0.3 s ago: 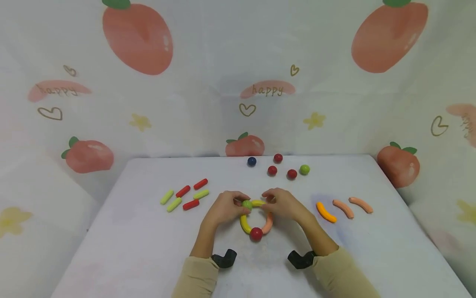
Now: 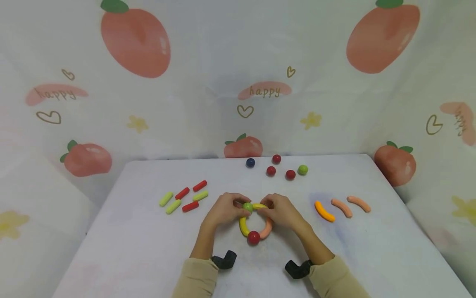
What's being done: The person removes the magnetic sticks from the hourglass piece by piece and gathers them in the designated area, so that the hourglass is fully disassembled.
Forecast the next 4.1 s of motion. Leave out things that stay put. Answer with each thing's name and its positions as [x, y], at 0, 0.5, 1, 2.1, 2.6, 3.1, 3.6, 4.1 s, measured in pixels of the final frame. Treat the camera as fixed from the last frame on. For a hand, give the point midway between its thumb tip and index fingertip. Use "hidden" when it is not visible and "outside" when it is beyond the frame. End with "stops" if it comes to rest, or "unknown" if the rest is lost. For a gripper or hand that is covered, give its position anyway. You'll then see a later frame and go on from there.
yellow curved stick: [262, 206] [303, 185] [316, 190] [320, 190] stops
pink curved stick: [267, 229] [267, 229] [267, 229] [274, 226] [333, 181] [339, 185] stops
green magnetic ball: [248, 207] [249, 209] [248, 209] [246, 206] [246, 207] [247, 207] [255, 208] [276, 180]
right hand: [258, 210] [303, 188] [306, 194] [269, 231] [327, 185] [311, 187] [253, 211] [275, 183]

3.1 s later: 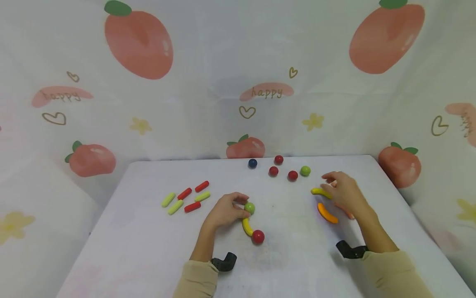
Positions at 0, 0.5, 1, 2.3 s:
green magnetic ball: [249, 208] [257, 209] [278, 181] [282, 183]
left hand: [248, 208] [250, 215] [250, 218] unknown
right hand: [313, 188] [255, 212] [277, 183] unknown

